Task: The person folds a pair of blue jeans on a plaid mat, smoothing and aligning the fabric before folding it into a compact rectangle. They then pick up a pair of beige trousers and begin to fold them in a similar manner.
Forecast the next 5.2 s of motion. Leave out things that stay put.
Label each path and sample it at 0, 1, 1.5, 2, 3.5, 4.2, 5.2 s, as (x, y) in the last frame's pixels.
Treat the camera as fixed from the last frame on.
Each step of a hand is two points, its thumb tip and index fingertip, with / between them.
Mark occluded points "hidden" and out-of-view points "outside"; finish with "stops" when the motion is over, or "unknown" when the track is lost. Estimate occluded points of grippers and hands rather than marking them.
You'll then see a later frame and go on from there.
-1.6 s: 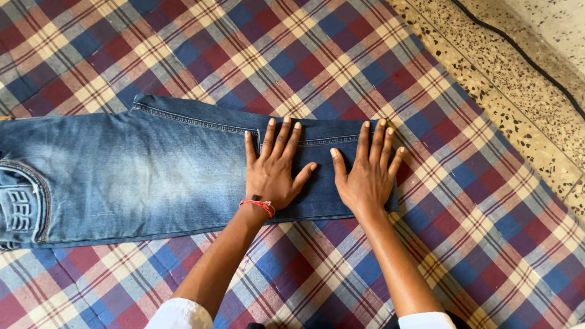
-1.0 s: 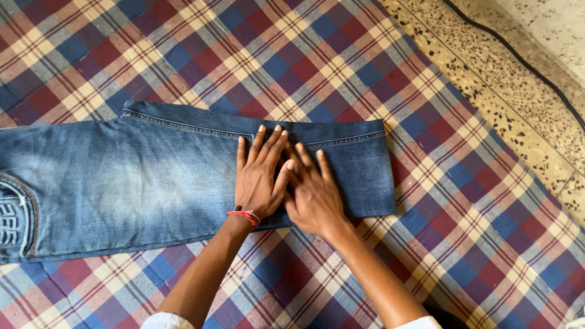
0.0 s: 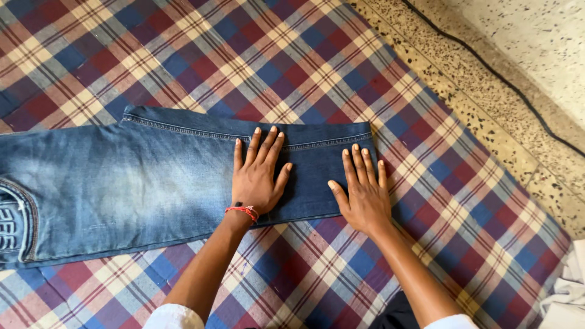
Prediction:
left hand: (290, 165)/(279, 133) (309, 190)/(288, 153) (283, 202)/(269, 163) (282, 202)/(267, 162) (329, 190)/(327, 150) (292, 155)/(263, 126) (271, 163)/(265, 132)
right hand: (331, 182)/(348, 149) (349, 180)/(353, 152) (298, 189)/(303, 156) (275, 160)/(279, 129) (343, 159)/(359, 133) (343, 160)/(359, 134) (281, 162)/(284, 132)

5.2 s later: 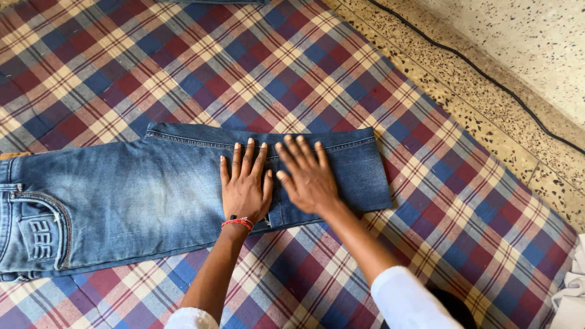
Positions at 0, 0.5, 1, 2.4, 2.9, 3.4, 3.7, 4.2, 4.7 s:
blue jeans: (187, 194) (187, 194) (187, 194) (188, 195) (193, 193) (193, 193) (193, 193) (193, 193) (210, 193)
left hand: (269, 172)/(263, 143) (268, 171)/(259, 142) (278, 171)/(255, 143) (324, 223)/(330, 212) (325, 222)/(313, 179) (291, 190)/(279, 155) (294, 190)/(280, 153) (294, 189)/(279, 151) (299, 184)/(273, 151)
right hand: (279, 171)/(281, 142) (334, 161)/(345, 133) (339, 175)/(342, 148) (334, 170)/(347, 136) (331, 169)/(346, 140) (297, 195)/(290, 168) (297, 181)/(295, 151) (348, 165)/(367, 139) (373, 160)/(386, 160)

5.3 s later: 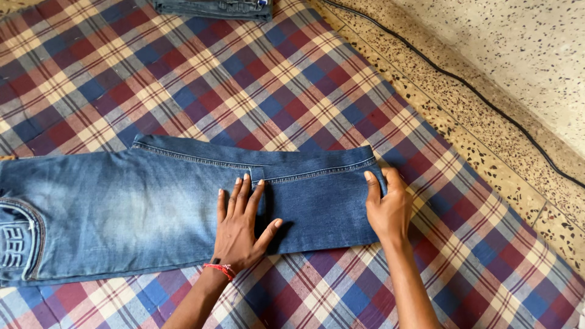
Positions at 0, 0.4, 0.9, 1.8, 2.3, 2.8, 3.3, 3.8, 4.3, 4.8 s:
blue jeans: (172, 212) (193, 208) (199, 209) (211, 198) (208, 209) stops
left hand: (280, 220)/(259, 180) (302, 221)/(285, 179) (298, 209)/(281, 173) (287, 189)/(272, 162) (290, 195)/(280, 161) (295, 214)/(299, 174) (295, 214)/(300, 176) (295, 212)/(299, 175) (356, 248)/(359, 208) (328, 216)/(318, 177)
right hand: (367, 174)/(374, 177) (395, 173)/(401, 180) (326, 194)/(346, 167) (304, 195)/(317, 168) (302, 195)/(314, 168) (310, 198)/(317, 169) (350, 161)/(372, 142) (361, 209)/(373, 178) (357, 212)/(367, 179) (352, 191)/(376, 159)

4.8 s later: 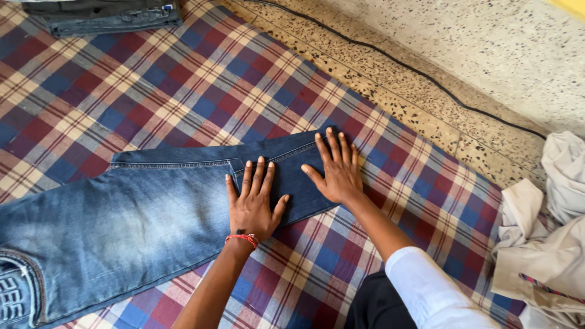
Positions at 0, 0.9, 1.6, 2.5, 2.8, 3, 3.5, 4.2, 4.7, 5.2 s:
left hand: (287, 195)/(269, 161) (265, 198)/(235, 168) (258, 202)/(239, 171) (188, 179)/(153, 155) (228, 231)/(197, 197) (229, 233)/(202, 197) (211, 229)/(199, 198) (184, 190)/(148, 158) (170, 203)/(133, 178) (161, 220)/(126, 196)
right hand: (304, 167)/(319, 133) (306, 138)/(321, 114) (250, 179)/(241, 158) (241, 180)/(245, 153) (239, 180)/(245, 152) (242, 180)/(246, 152) (209, 216)/(209, 181) (203, 215)/(205, 183) (205, 214)/(205, 182) (196, 205)/(204, 170)

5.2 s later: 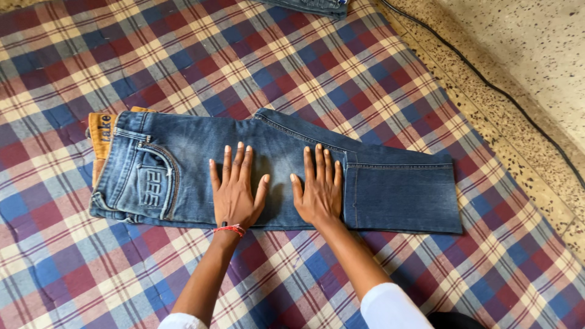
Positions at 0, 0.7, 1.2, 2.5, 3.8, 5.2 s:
blue jeans: (272, 174) (272, 174) (272, 174) (291, 174) (280, 175) (281, 177)
left hand: (267, 176)/(247, 146) (261, 172)/(246, 147) (253, 174)/(241, 147) (382, 176)/(367, 179) (376, 176)/(361, 160) (398, 224)/(382, 160)
right hand: (293, 174)/(309, 146) (260, 185)/(259, 157) (398, 195)/(395, 189) (427, 195)/(438, 160) (459, 222)/(458, 190) (424, 167)/(449, 143)

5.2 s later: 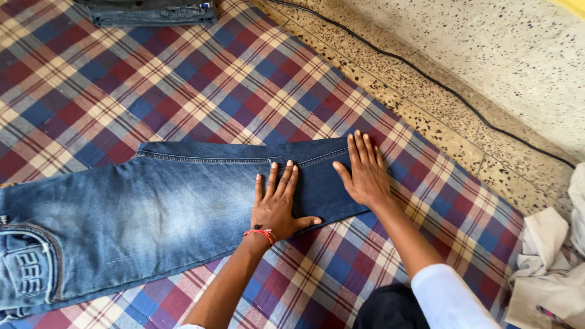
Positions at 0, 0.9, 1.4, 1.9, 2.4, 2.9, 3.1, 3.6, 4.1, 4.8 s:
left hand: (321, 226)/(293, 166) (293, 195)/(256, 167) (288, 180)/(277, 176) (293, 181)/(263, 156) (314, 226)/(292, 162) (314, 227)/(288, 162) (314, 226)/(285, 161) (313, 227)/(283, 163) (307, 220)/(284, 176) (298, 228)/(286, 191)
right hand: (336, 163)/(353, 134) (364, 184)/(373, 162) (367, 183)/(373, 164) (366, 183)/(374, 162) (328, 191)/(320, 171) (308, 172)/(321, 145) (333, 151)/(355, 133) (349, 183)/(374, 158) (357, 178)/(382, 161) (338, 196)/(343, 187)

